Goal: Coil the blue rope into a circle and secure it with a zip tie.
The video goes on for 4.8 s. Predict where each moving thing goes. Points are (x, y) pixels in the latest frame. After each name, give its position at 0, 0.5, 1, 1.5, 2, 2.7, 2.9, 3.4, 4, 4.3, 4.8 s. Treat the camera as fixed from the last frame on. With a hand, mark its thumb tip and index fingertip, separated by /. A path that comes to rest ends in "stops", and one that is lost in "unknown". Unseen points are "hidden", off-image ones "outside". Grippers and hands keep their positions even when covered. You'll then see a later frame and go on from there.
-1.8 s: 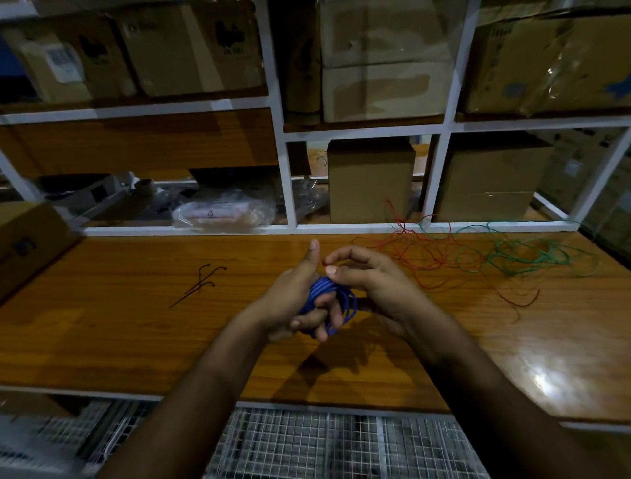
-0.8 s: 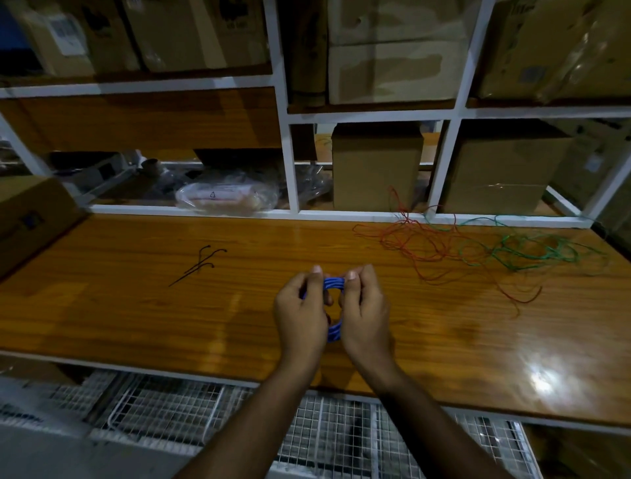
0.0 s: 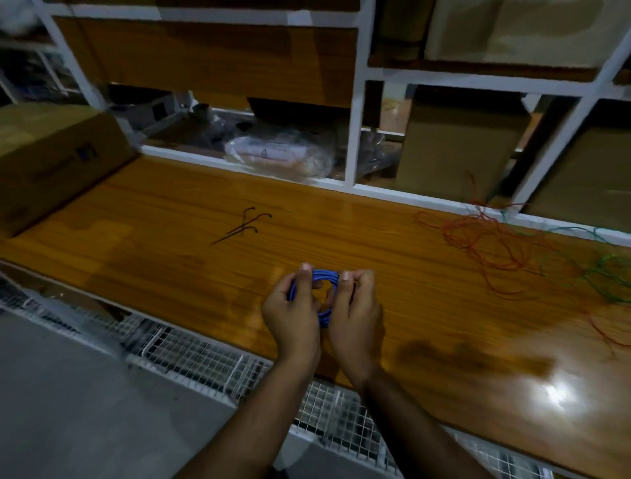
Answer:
blue rope: (317, 296) (201, 249) (181, 247) (173, 241) (226, 223) (279, 218) (282, 219) (290, 219) (286, 208) (289, 212) (290, 215)
black zip tie: (244, 218) (244, 218) (245, 221) (240, 216) (252, 199) (292, 208) (286, 216) (290, 229) (292, 193) (297, 202) (297, 204)
left hand: (305, 266)/(320, 277) (190, 227)/(197, 232) (171, 228)/(179, 235) (166, 222)/(173, 229) (222, 201)/(227, 207) (274, 195)/(279, 201) (277, 194)/(283, 200) (284, 195)/(290, 200) stops
right hand: (346, 274)/(343, 284) (233, 222)/(230, 226) (251, 205)/(248, 203) (245, 197)/(244, 199) (261, 180)/(261, 185) (299, 186)/(302, 188) (289, 189)/(291, 197) (291, 188)/(296, 200) (282, 207)/(277, 204) (297, 181)/(302, 176) (295, 193)/(296, 191)

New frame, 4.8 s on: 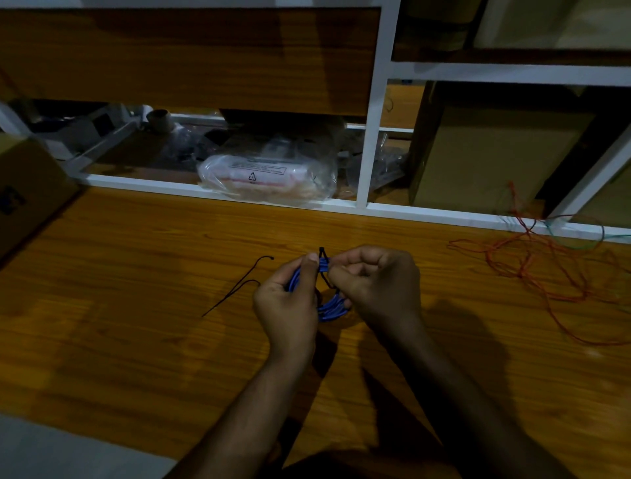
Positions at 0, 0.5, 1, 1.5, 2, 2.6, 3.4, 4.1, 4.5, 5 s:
blue rope: (320, 291) (325, 294) (325, 298) (316, 297) (306, 293) (298, 290) (284, 313) (276, 300) (265, 285) (269, 255)
black zip tie: (326, 272) (330, 270) (331, 273) (324, 266) (313, 265) (300, 264) (291, 264) (285, 264) (265, 238) (270, 219)
left hand: (310, 257)/(316, 262) (316, 261)/(319, 257) (323, 262)/(322, 258) (309, 261)/(312, 260) (296, 254)/(301, 256) (286, 252)/(295, 263) (272, 275)/(283, 274) (268, 262)/(278, 272) (242, 249)/(260, 265) (258, 251)/(257, 236)
right hand: (329, 265)/(331, 264) (334, 257)/(334, 259) (329, 257)/(323, 257) (326, 249)/(326, 252) (316, 245)/(312, 250) (312, 233)/(306, 238) (283, 248)/(276, 250) (284, 224)/(278, 223) (274, 221)/(271, 225) (279, 249)/(286, 244)

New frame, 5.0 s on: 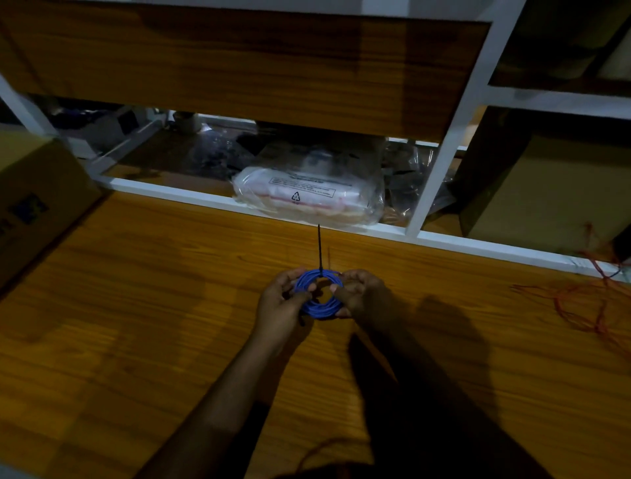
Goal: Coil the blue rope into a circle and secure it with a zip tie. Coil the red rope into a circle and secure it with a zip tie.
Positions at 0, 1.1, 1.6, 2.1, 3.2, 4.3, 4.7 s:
blue rope: (319, 293) (423, 283) (446, 287) (458, 297) stops
black zip tie: (320, 251) (424, 258) (449, 263) stops
red rope: (590, 301) (590, 301) (590, 301) (590, 301) outside outside outside
left hand: (307, 288)/(307, 271) (413, 281)/(411, 271) (436, 288)/(433, 277) (439, 300)/(437, 285) outside outside outside
right hand: (331, 287)/(338, 281) (446, 278)/(445, 279) (472, 280)/(466, 286) (538, 320)/(532, 315) outside outside outside

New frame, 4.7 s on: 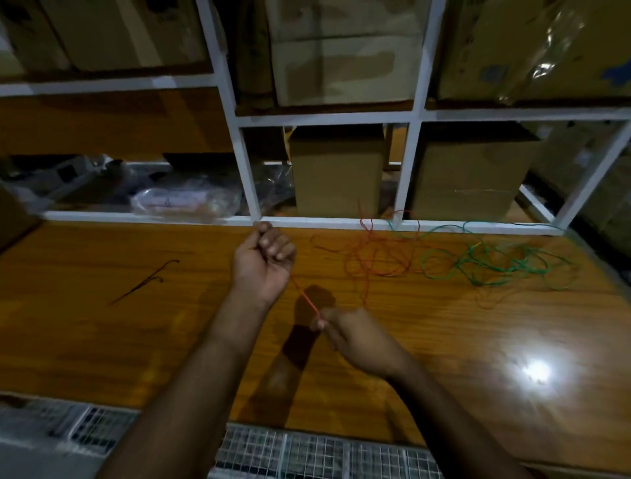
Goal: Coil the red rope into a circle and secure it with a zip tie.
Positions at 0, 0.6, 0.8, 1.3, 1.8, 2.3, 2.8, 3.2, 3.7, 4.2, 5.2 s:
red rope: (373, 259) (383, 307) (372, 309) (364, 292) (353, 310) (352, 271) (352, 270) (287, 234) (275, 233) (277, 247) (294, 277)
left hand: (264, 225)/(267, 230) (290, 262)/(278, 286) (261, 236)/(241, 262) (211, 203)/(213, 218) (274, 232)/(270, 262) (222, 185)/(214, 200) (272, 224)/(274, 255) (248, 190)/(238, 218) (226, 171)/(219, 198) (238, 175)/(265, 180) (218, 178)/(211, 197)
right hand: (318, 319)/(312, 328) (345, 227)/(344, 230) (322, 230)/(316, 239) (263, 305)/(265, 319) (307, 220)/(300, 222) (273, 269)/(270, 285) (301, 221)/(298, 229) (296, 214)/(291, 229) (274, 277)/(297, 291) (262, 254)/(271, 231) (316, 241)/(315, 234)

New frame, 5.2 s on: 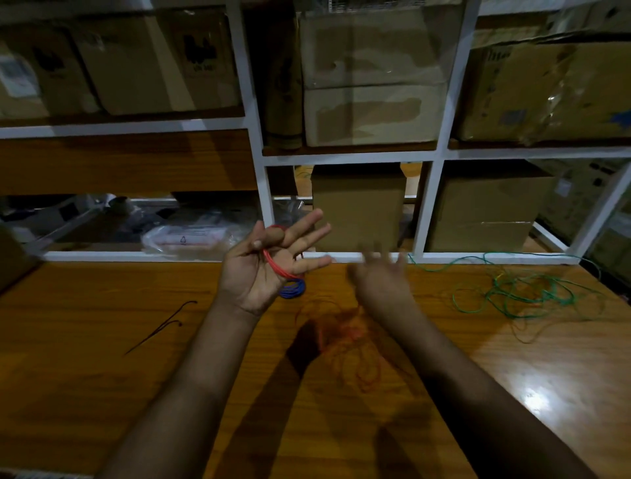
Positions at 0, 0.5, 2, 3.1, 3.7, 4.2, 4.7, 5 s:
red rope: (330, 316) (326, 294) (309, 277) (291, 277) (285, 271) (295, 252) (311, 308) (300, 282)
left hand: (277, 219)/(278, 240) (278, 223)/(278, 243) (309, 238)/(312, 268) (275, 238)/(269, 255) (278, 233)/(276, 253) (308, 247)/(315, 277) (328, 273)/(319, 312) (305, 235)/(299, 276)
right hand: (360, 279)/(357, 272) (394, 245)/(388, 235) (338, 269)/(325, 259) (298, 322)/(291, 327) (358, 261)/(347, 271) (332, 315)/(333, 328) (354, 268)/(341, 266) (330, 272)/(322, 279)

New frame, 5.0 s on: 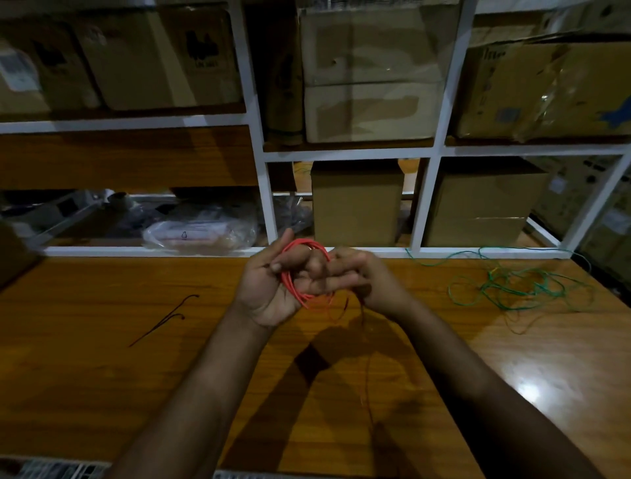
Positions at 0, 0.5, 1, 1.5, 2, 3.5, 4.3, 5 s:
red rope: (304, 273) (303, 261) (318, 266) (291, 249) (299, 263) (291, 258) (320, 295) (274, 237)
left hand: (309, 228)/(305, 266) (283, 212)/(294, 246) (305, 225)/(318, 262) (266, 205)/(280, 233) (289, 234)/(310, 238) (286, 220)/(298, 243) (337, 260)/(336, 299) (259, 195)/(272, 209)
right hand: (331, 263)/(324, 270) (306, 283)/(303, 291) (354, 270)/(354, 280) (305, 288)/(296, 296) (330, 288)/(328, 285) (322, 294)/(322, 288) (339, 271)/(341, 268) (308, 314)/(309, 325)

